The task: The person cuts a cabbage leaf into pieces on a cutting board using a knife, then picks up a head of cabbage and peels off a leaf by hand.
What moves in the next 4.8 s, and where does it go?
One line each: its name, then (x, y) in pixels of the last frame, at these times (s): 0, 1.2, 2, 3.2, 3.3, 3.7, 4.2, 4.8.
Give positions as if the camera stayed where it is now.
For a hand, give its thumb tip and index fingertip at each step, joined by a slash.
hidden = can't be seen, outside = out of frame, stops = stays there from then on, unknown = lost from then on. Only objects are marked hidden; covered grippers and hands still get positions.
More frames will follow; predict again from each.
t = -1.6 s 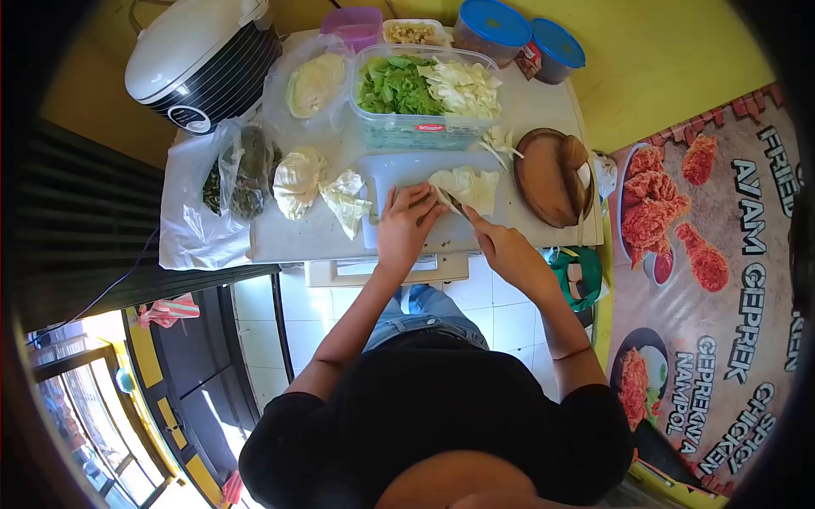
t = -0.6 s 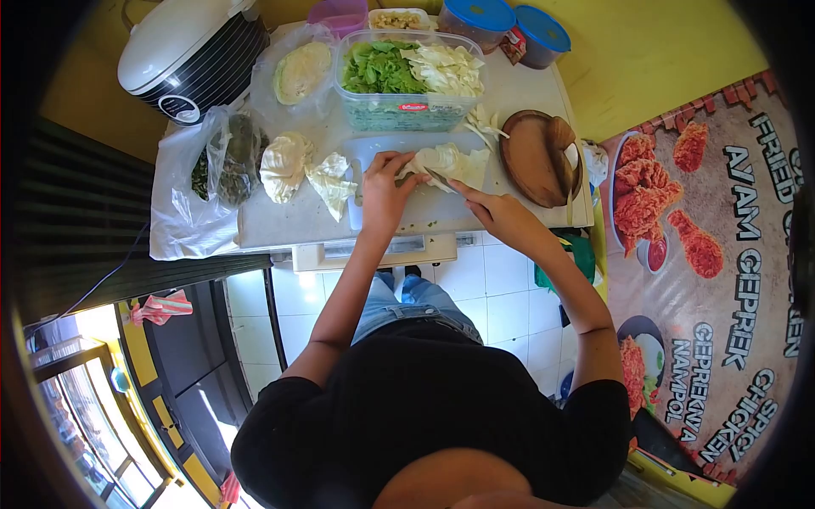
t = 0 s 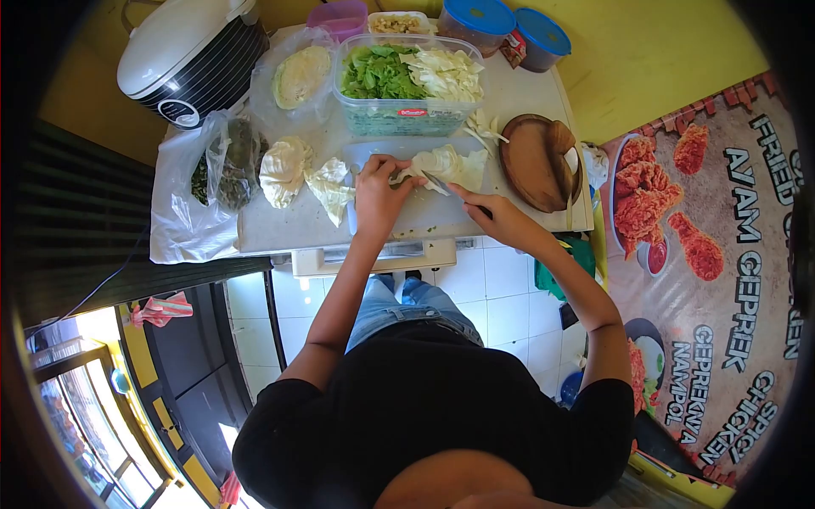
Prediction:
black-handled kitchen knife: (451, 190) (459, 189) (457, 197) (463, 208) (464, 210) (450, 203) (460, 217) (473, 229)
pale cabbage leaf: (450, 168) (448, 169) (450, 175) (455, 183) (458, 184) (447, 175) stops
left hand: (422, 182)/(407, 165) (419, 180)/(408, 160) (423, 189)/(415, 157) (422, 184)/(415, 163) (424, 186)/(416, 164) (434, 195)/(411, 151) (430, 190)/(408, 146) (433, 200)/(410, 163)
right hand: (468, 209)/(449, 182) (484, 211)/(459, 188) (471, 217)/(451, 190) (474, 231)/(462, 204) (474, 232)/(462, 205) (458, 223)/(449, 193) (473, 241)/(464, 213) (488, 253)/(479, 225)

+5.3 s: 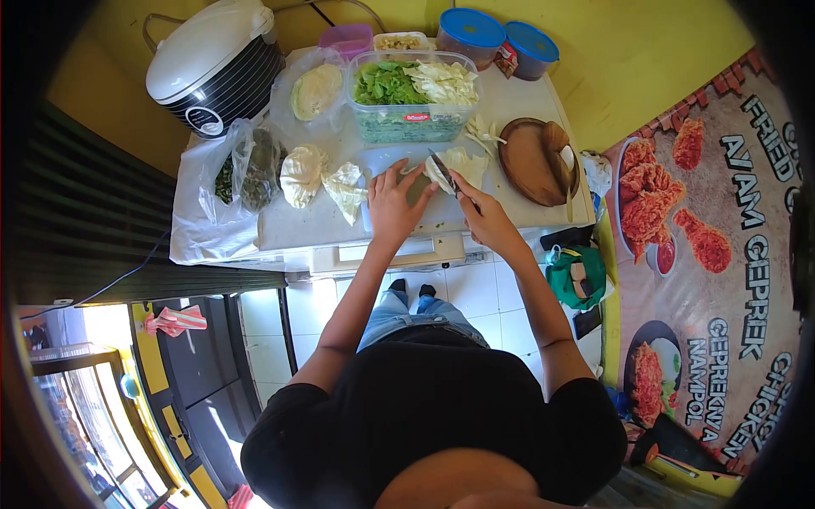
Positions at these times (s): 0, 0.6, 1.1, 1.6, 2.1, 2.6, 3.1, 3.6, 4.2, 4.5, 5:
black-handled kitchen knife: (452, 182) (448, 186) (447, 183) (453, 183) (464, 189) (463, 195) (472, 192) (463, 182) (451, 182) (466, 194) (456, 191)
left hand: (434, 187)/(422, 165) (432, 190)/(424, 170) (432, 190)/(425, 169) (439, 183)/(423, 169) (440, 187)/(424, 169) (438, 188)/(425, 170) (438, 181)/(422, 168) (447, 183)/(430, 170) (425, 191)/(416, 183) (423, 191)/(415, 183) (427, 196)/(424, 183)
right hand: (460, 196)/(452, 169) (457, 202)/(448, 177) (458, 201)/(448, 179) (462, 190)/(448, 171) (478, 195)/(459, 179) (473, 205)/(461, 188) (486, 204)/(472, 185) (473, 193)/(463, 173) (466, 196)/(453, 174) (483, 207)/(467, 188) (473, 210)/(458, 190)

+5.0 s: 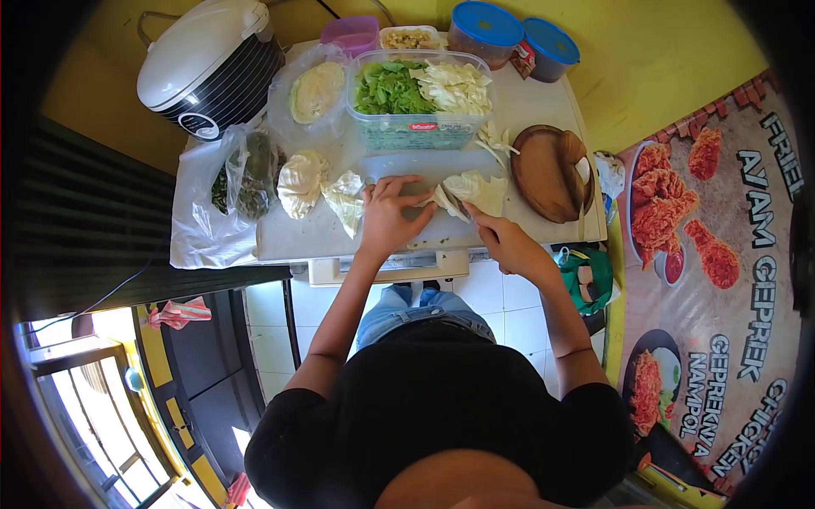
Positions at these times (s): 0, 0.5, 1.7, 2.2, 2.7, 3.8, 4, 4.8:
black-handled kitchen knife: (462, 207) (448, 212) (463, 197) (543, 162) (540, 143) (451, 208) (453, 210) (481, 209)
white cabbage rib strip: hidden (438, 200) (447, 206) (515, 156) (509, 143) stops
left hand: (432, 210)/(430, 196) (422, 210)/(413, 199) (412, 203)/(403, 200) (417, 204)/(411, 198) (430, 202)/(422, 181) (423, 203)/(417, 194) (419, 200)/(411, 194) (440, 206)/(432, 196)
right hand: (480, 230)/(465, 205) (463, 239)/(452, 207) (462, 223)/(470, 189) (520, 183)/(520, 186) (530, 160)/(524, 153) (465, 234)/(454, 207) (462, 233)/(452, 207) (487, 236)/(483, 202)

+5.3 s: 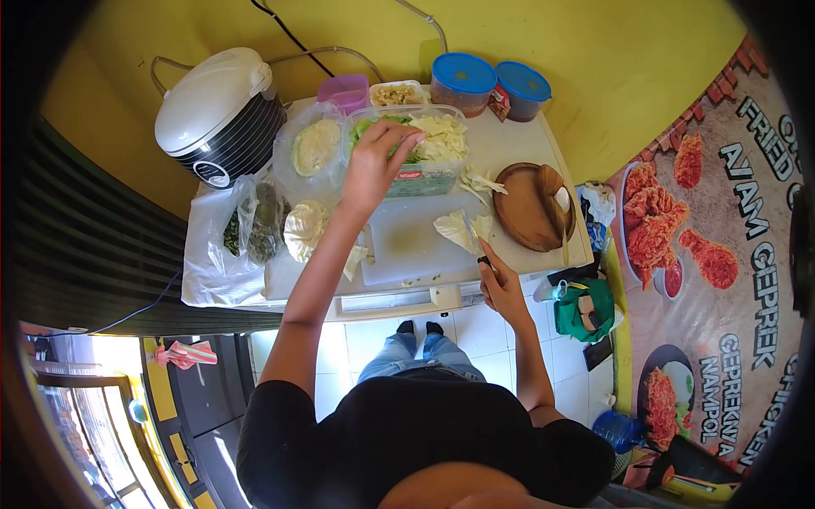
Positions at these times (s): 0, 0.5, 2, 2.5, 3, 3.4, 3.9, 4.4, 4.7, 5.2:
black-handled kitchen knife: (478, 246) (503, 236) (444, 261) (477, 259) (458, 251) (454, 250) (457, 257) (447, 252) (447, 255) (437, 244)
pale cabbage leaf: (461, 230) (473, 230) (423, 234) (447, 228) (438, 236) (434, 239) stops
left hand: (418, 143)/(416, 133) (467, 234)/(477, 217) (418, 253)/(414, 243) (430, 241)/(439, 227) (432, 259)/(439, 241) (429, 256)/(429, 248) (429, 256)/(429, 248) (426, 256)/(426, 247) stops
right hand: (481, 265)/(480, 240) (504, 254)/(507, 231) (459, 302)/(454, 266) (482, 287)/(480, 258) (466, 276)/(463, 248) (462, 281)/(458, 253) (467, 289)/(464, 260) (458, 276)/(454, 249) (458, 279)/(452, 252) (447, 275)/(442, 243)

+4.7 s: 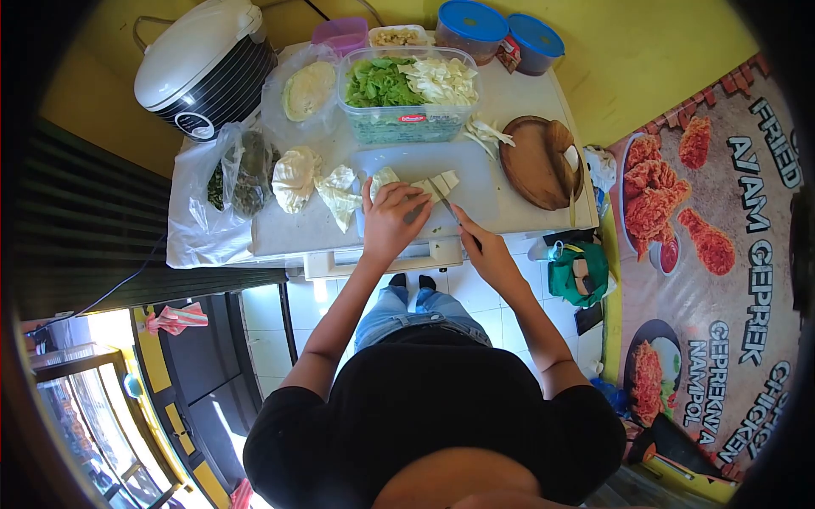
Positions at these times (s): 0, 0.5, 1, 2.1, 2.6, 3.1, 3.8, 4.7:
black-handled kitchen knife: (450, 206) (439, 194) (454, 217) (474, 193) (462, 203) (462, 199) (466, 202) (450, 202)
pale cabbage leaf: (434, 187) (431, 183) (433, 184) (447, 178) (448, 177) (445, 178) (446, 180) (430, 185)
left hand: (427, 207)/(426, 198) (426, 205)/(424, 195) (425, 204)/(423, 194) (442, 207)/(444, 187) (439, 210)/(439, 190) (439, 211)/(439, 190) (435, 206)/(432, 187) (417, 206)/(424, 195)
right hand: (461, 233)/(455, 204) (449, 228)/(444, 194) (466, 250)/(462, 217) (478, 215)/(476, 189) (471, 226)/(466, 199) (474, 228)/(467, 196) (478, 231)/(472, 203) (464, 226)/(454, 200)

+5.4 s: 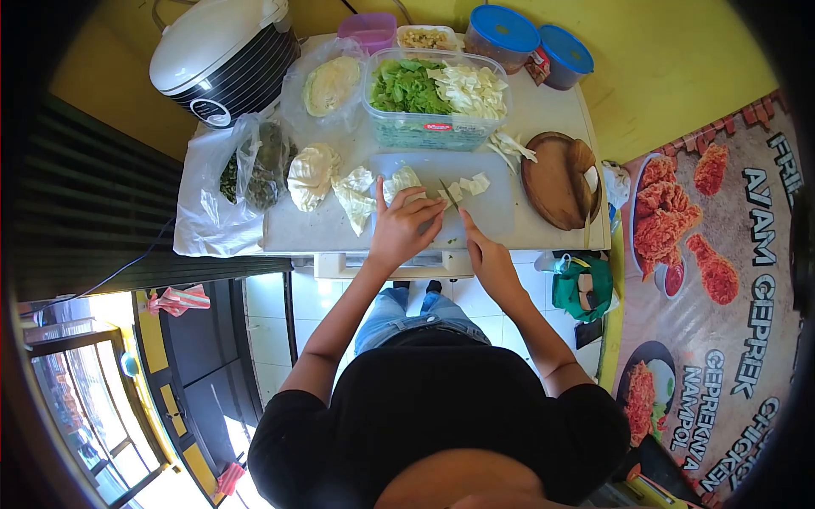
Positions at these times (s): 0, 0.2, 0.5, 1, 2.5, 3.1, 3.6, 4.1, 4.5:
black-handled kitchen knife: (457, 209) (456, 205) (473, 229) (467, 207) (423, 200) (425, 206) (453, 237) (479, 206) (467, 202)
pale cabbage leaf: (402, 182) (402, 182) (402, 182) (410, 189) (407, 188) (405, 187) (405, 191) (435, 191) (436, 186)
left hand: (439, 217)/(444, 206) (440, 216)/(444, 205) (438, 216)/(444, 201) (410, 214)/(412, 199) (403, 209)/(403, 200) (402, 206)/(403, 196) (397, 208)/(398, 193) (428, 198)/(431, 188) (443, 192)/(434, 184)
right hand: (466, 239)/(463, 205) (465, 239)/(462, 206) (481, 259)/(480, 230) (472, 232)/(470, 205) (432, 238)/(429, 201) (430, 245)/(432, 204) (464, 269)/(459, 233) (485, 233)/(484, 202) (476, 229)/(473, 195)

